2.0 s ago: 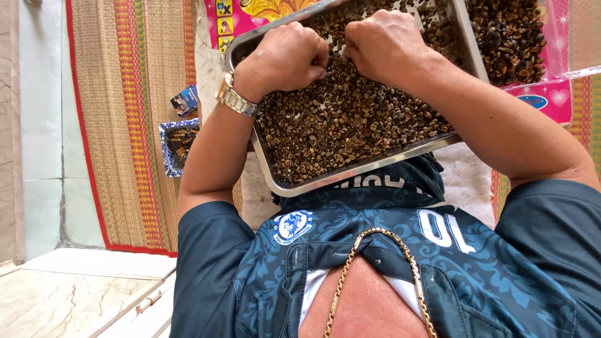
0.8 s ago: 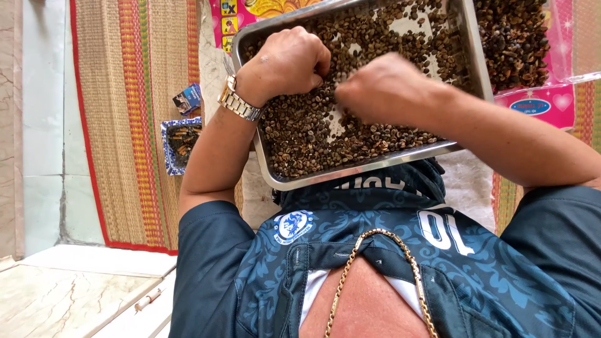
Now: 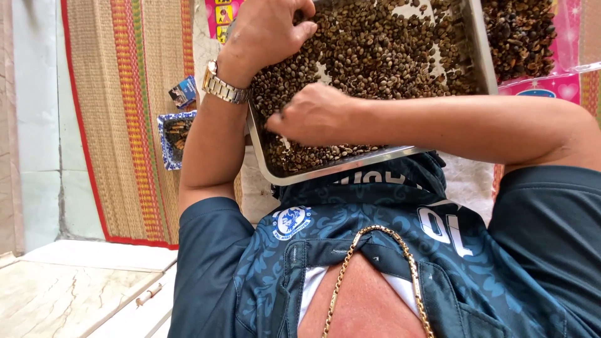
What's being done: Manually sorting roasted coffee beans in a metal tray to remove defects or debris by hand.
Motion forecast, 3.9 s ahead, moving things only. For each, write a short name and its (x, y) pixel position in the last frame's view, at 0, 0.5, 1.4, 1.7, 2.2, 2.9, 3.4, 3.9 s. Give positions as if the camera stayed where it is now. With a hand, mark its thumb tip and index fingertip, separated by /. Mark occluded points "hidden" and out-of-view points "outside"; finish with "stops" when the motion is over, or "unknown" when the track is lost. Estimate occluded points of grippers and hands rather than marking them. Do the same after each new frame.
left hand: (311, 26)/(308, 17) (282, 23)/(288, 26) (316, 29)/(323, 27) (323, 45)/(332, 38) (332, 39)/(330, 42) (333, 49)/(328, 49) (338, 35)/(333, 35) (334, 54)/(312, 52)
right hand: (291, 127)/(294, 121) (365, 71)/(371, 64) (369, 60)/(368, 51) (378, 41)/(371, 20) (372, 46)/(369, 44) (402, 8)/(403, 11) (396, 24)/(395, 18) (386, 72)/(379, 67)

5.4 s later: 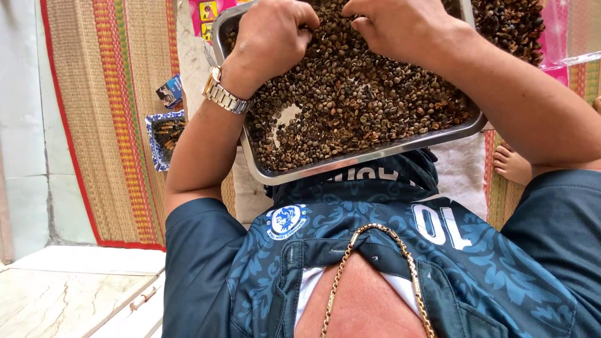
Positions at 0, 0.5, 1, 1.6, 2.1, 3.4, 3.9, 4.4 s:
left hand: (302, 32)/(313, 24) (320, 41)/(322, 39) (325, 48)/(329, 42) (326, 41)/(323, 40) (318, 27)/(320, 28) (317, 47)/(325, 33) unknown
right hand: (361, 20)/(348, 10) (365, 24)/(360, 24) (363, 32)/(364, 31) (380, 19)/(381, 19) (349, 20)/(330, 53) unknown

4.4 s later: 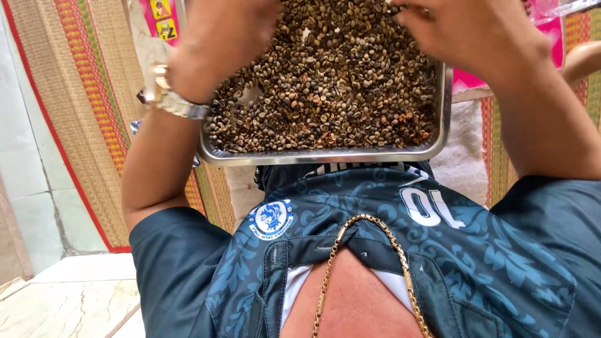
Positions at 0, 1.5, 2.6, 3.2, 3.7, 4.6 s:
left hand: (282, 14)/(286, 13) (346, 31)/(340, 45) (321, 50)/(325, 55) (314, 47)/(323, 55) (300, 69)/(310, 72) (309, 45)/(318, 44)
right hand: (406, 18)/(406, 10) (378, 25)/(359, 28) (368, 61)/(363, 58) (364, 36)/(351, 26) (362, 63)/(348, 56) (360, 60)/(349, 53)

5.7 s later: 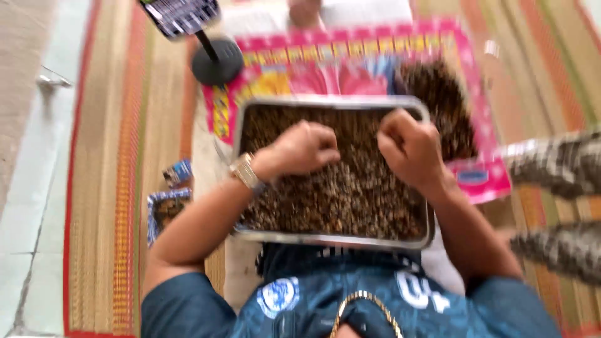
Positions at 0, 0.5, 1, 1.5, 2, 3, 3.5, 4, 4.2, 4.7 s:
left hand: (333, 158)/(330, 155) (337, 153)/(334, 152) (369, 121)/(360, 128) (445, 103)/(434, 91) (316, 160)/(314, 165) (311, 170)/(315, 174) (322, 153)/(323, 159) (342, 131)/(347, 126) (340, 132)/(341, 133) (336, 138)/(334, 145)
right hand: (382, 136)/(385, 133) (446, 106)/(447, 101) (370, 156)/(371, 149) (330, 186)/(333, 167) (352, 183)/(352, 169) (346, 187)/(347, 177) (357, 159)/(355, 158) (363, 145)/(366, 143) (364, 145)/(367, 145) (446, 90)/(444, 88)

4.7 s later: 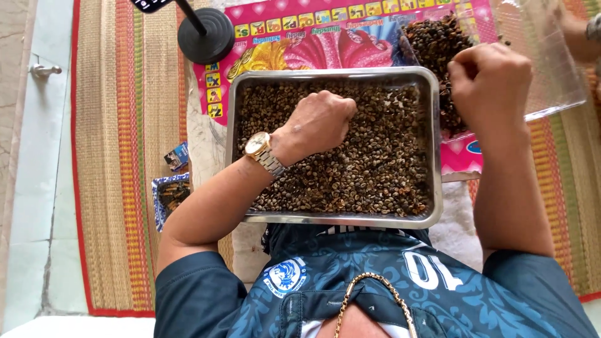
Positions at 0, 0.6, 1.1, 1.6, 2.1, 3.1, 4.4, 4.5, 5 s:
left hand: (339, 115)/(337, 122) (317, 124)/(320, 129) (325, 120)/(326, 128) (323, 135)/(320, 136) (331, 130)/(331, 142) (330, 133)/(336, 143) (323, 149)/(320, 146) (321, 145)/(317, 150) (352, 110)/(350, 117)
right hand: (458, 65)/(456, 63) (348, 160)/(351, 145) (344, 152)/(342, 149) (358, 134)/(356, 137) (369, 136)/(366, 135) (370, 140)/(368, 138) (375, 139)/(355, 144) (376, 145)/(349, 150) (373, 116)/(360, 121)

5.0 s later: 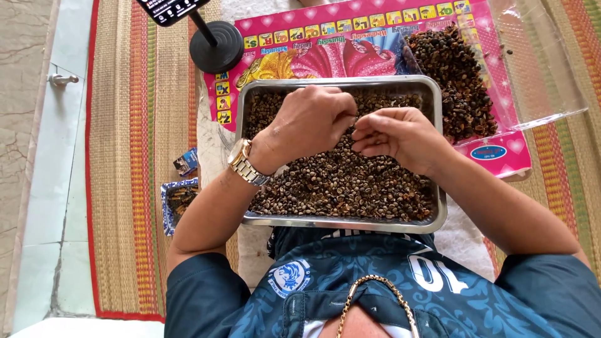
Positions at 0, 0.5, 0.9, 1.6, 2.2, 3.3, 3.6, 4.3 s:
left hand: (351, 114)/(349, 121) (344, 122)/(346, 123) (322, 155)/(324, 160) (323, 151)/(328, 160) (356, 120)/(360, 122) (319, 157)/(318, 155) (330, 184)/(329, 173) (322, 131)/(335, 130)
right hand: (372, 120)/(359, 125) (378, 124)/(366, 113) (367, 138)/(353, 133) (363, 135)/(352, 132) (374, 104)/(353, 122) (454, 73)/(442, 60) (374, 151)/(369, 135) (351, 166)/(344, 166)

